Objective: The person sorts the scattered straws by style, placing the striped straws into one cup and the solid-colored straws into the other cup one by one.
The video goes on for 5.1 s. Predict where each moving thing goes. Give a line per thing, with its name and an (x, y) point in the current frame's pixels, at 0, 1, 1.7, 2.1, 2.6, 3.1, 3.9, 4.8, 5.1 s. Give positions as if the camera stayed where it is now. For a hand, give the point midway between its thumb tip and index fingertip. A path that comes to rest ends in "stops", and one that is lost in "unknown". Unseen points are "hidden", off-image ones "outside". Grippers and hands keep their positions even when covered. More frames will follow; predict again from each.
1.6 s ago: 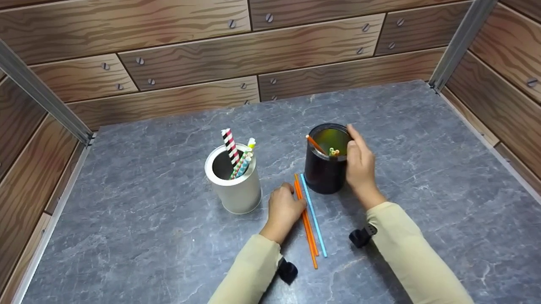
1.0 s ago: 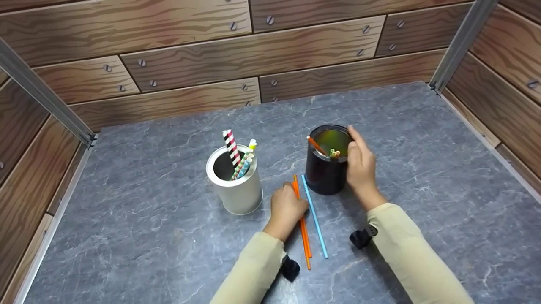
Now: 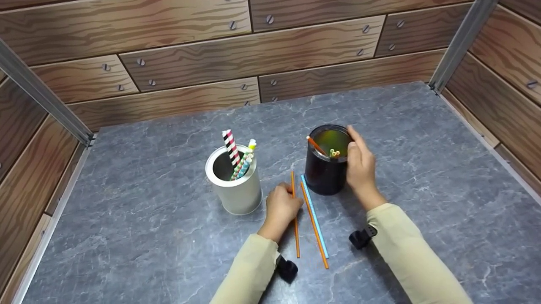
orange straw: (296, 214) (295, 204) (295, 191) (291, 179) (288, 165) (283, 153) (287, 146) (304, 149) (313, 152)
left hand: (303, 200) (299, 190) (296, 179) (291, 170) (288, 160) (282, 153) (286, 149) (303, 153) (308, 155)

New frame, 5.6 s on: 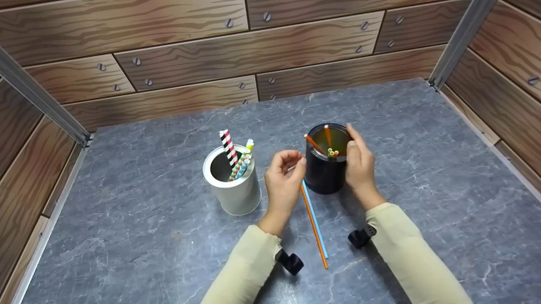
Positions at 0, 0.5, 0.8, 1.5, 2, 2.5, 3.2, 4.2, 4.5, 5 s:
light blue straw: (314, 216) (314, 216) (314, 216) (314, 216) (314, 216) (316, 215) (314, 215) (304, 212) (303, 209) (300, 198)
left hand: (308, 162) (309, 176) (312, 184) (315, 199) (316, 202) (314, 201) (316, 199) (309, 194) (307, 191) (301, 182)

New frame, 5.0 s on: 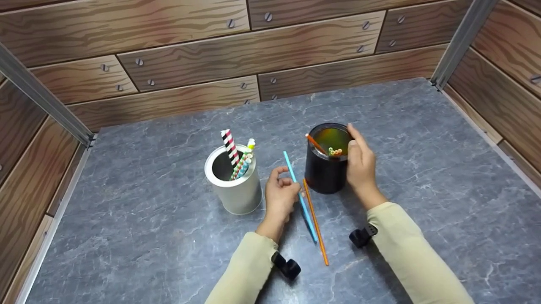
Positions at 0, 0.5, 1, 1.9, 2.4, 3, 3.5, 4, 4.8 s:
light blue straw: (301, 197) (302, 177) (300, 161) (284, 136) (292, 135) (305, 141) (310, 143) (313, 146) (317, 142)
left hand: (302, 182) (302, 167) (301, 155) (287, 135) (296, 137) (308, 143) (313, 144) (315, 146) (315, 150)

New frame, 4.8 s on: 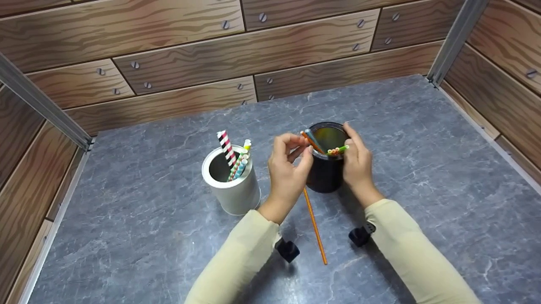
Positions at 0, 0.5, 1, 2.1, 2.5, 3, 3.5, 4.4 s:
left hand: (311, 150) (309, 162) (315, 184) (316, 197) (313, 198) (313, 197) (312, 196) (306, 189)

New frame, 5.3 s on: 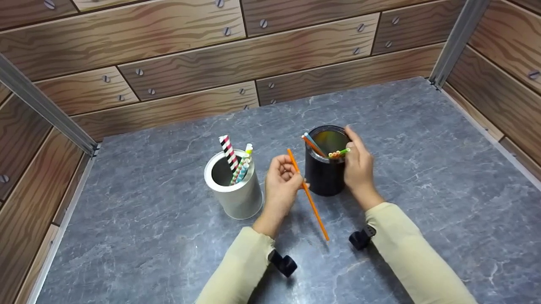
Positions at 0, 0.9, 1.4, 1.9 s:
orange straw: (309, 194) (297, 159) (289, 139) (299, 142)
left hand: (304, 173) (290, 145) (281, 133) (292, 139)

